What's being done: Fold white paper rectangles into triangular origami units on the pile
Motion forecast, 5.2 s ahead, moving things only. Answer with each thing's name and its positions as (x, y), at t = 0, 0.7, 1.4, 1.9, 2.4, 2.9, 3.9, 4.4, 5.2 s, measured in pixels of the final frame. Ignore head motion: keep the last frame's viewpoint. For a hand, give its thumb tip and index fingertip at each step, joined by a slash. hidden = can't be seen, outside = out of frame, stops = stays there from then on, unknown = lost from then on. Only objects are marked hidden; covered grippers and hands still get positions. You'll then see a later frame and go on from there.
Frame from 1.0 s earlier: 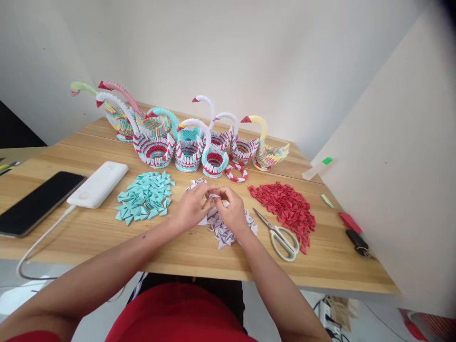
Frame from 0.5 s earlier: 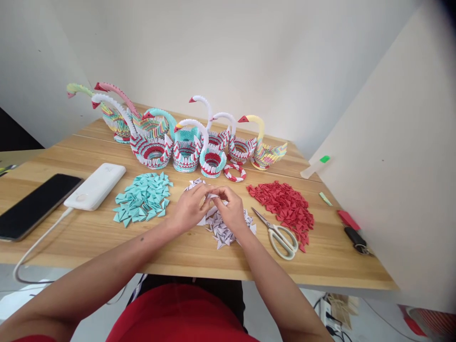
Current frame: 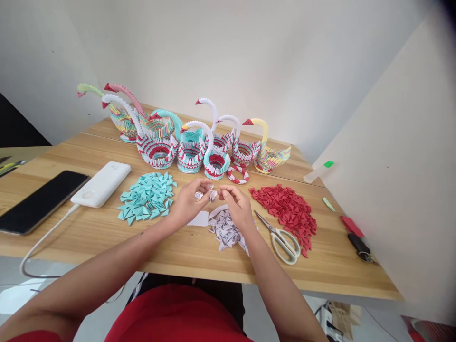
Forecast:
left hand: (211, 193)/(211, 185) (210, 195)/(213, 188) (210, 194)/(214, 189) (210, 195)/(214, 187) (210, 196)/(214, 188) (213, 200)/(222, 194) (214, 194)/(216, 198) (214, 194)/(211, 202) (213, 200)/(212, 203)
right hand: (224, 192)/(218, 188) (217, 196)/(214, 197) (217, 197)/(213, 195) (220, 196)/(216, 194) (215, 198)/(213, 194) (219, 195)/(220, 193) (218, 199)/(215, 188) (219, 195)/(218, 195) (215, 198)/(216, 199)

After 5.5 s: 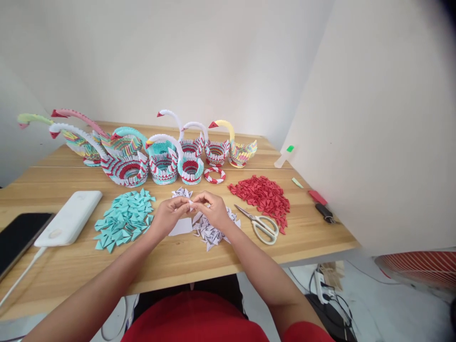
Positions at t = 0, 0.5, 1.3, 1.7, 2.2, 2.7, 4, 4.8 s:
right hand: (191, 204)/(192, 205) (192, 204)/(188, 198) (193, 205)/(188, 198) (193, 205)/(188, 199) (195, 201)/(187, 200) stops

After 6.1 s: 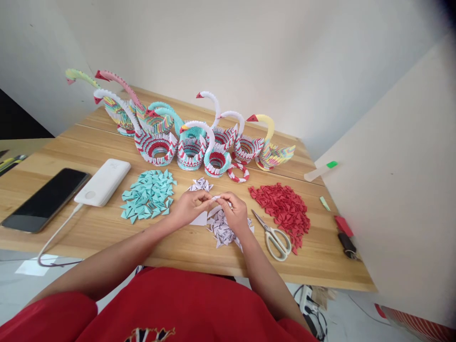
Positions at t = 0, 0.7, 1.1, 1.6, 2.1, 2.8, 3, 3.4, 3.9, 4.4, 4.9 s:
white folded paper unit: (216, 199) (214, 198) (215, 199) (216, 201) (216, 201) (216, 199) (215, 200) (217, 199) (217, 200) (214, 199) (209, 190)
left hand: (214, 200)/(213, 204) (214, 199)/(215, 200) (214, 202)/(217, 199) (213, 204)/(215, 201) (214, 202)/(214, 202) (213, 203)/(215, 202) (213, 202)/(214, 203) (214, 199)/(214, 201) (216, 201)/(215, 205) (216, 199)/(220, 197) (206, 189)/(209, 188)
right hand: (220, 199)/(216, 199) (220, 201)/(213, 199) (219, 201)/(216, 200) (219, 202)/(214, 204) (220, 201)/(215, 202) (221, 202)/(215, 200) (221, 201)/(215, 201) (223, 199)/(219, 200) (221, 201)/(217, 203) (218, 202)/(216, 201) (249, 213)/(243, 208)

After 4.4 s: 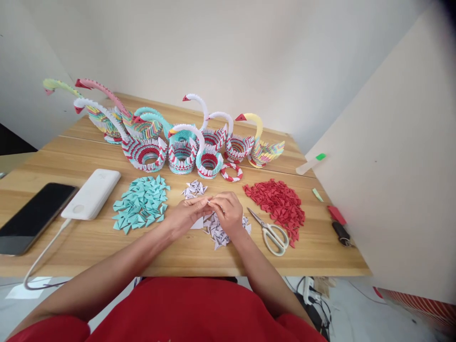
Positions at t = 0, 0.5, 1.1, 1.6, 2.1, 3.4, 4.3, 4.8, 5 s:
white folded paper unit: (208, 201) (202, 193) (201, 195) (201, 197) (200, 196) (201, 197) (199, 195) stops
white-handled scissors: (268, 232) (265, 231) (263, 229) (226, 232) (225, 230) (225, 230) (220, 225) stops
left hand: (209, 201)/(214, 199) (199, 192)/(202, 191) (198, 191)/(204, 189) (201, 195)/(205, 194) (201, 194)/(204, 195) (201, 194)/(205, 196) (200, 193)/(203, 193) stops
right hand: (212, 203)/(210, 203) (243, 212)/(236, 207) (271, 242)/(267, 226) (233, 242)/(227, 226) (232, 238)/(226, 224) (230, 238)/(225, 226) (228, 234)/(221, 221) stops

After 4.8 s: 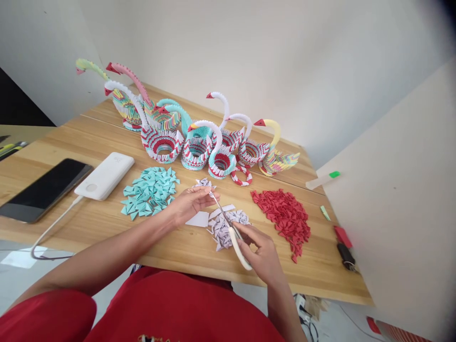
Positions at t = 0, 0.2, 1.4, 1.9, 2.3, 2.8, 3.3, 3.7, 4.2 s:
white folded paper unit: (211, 194) (210, 193) (210, 188) (215, 200) (221, 210) (222, 208) (222, 204) (222, 207) (222, 208)
white-handled scissors: (231, 229) (230, 228) (265, 221) (268, 230) stops
left hand: (211, 190)/(213, 190) (211, 191)/(213, 191) (209, 186)/(208, 187) (216, 199)/(212, 200) (221, 211)/(220, 210) (221, 209)/(221, 210) (219, 205)/(218, 203) (220, 208)/(219, 210) (220, 208)/(219, 211)
right hand: (237, 238)/(231, 224) (236, 238)/(230, 224) (269, 232)/(271, 220) (245, 220)/(240, 211) (227, 214)/(222, 211) (229, 208)/(223, 208) (225, 206)/(223, 208) (226, 209)/(224, 210) (227, 210)/(224, 211)

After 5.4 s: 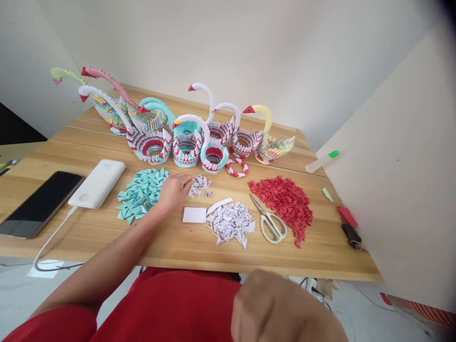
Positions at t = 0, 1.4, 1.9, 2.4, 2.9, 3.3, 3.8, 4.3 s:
white paper rectangle: (195, 215) (195, 215) (201, 215) (208, 211) (217, 206) (203, 184) (202, 182) (205, 185)
left hand: (194, 181)/(198, 179) (201, 183)/(202, 181) (215, 192)/(216, 183) (237, 212)/(238, 207) (216, 189)/(219, 192) (202, 181)/(202, 183) (205, 193)/(208, 184) (206, 192)/(207, 193)
right hand: outside/(235, 336) (195, 222)/(200, 220) (199, 220)/(200, 222) (201, 214)/(197, 217) (212, 203)/(209, 202) (222, 184)/(215, 180) (214, 189)/(214, 192) (215, 190)/(212, 184)

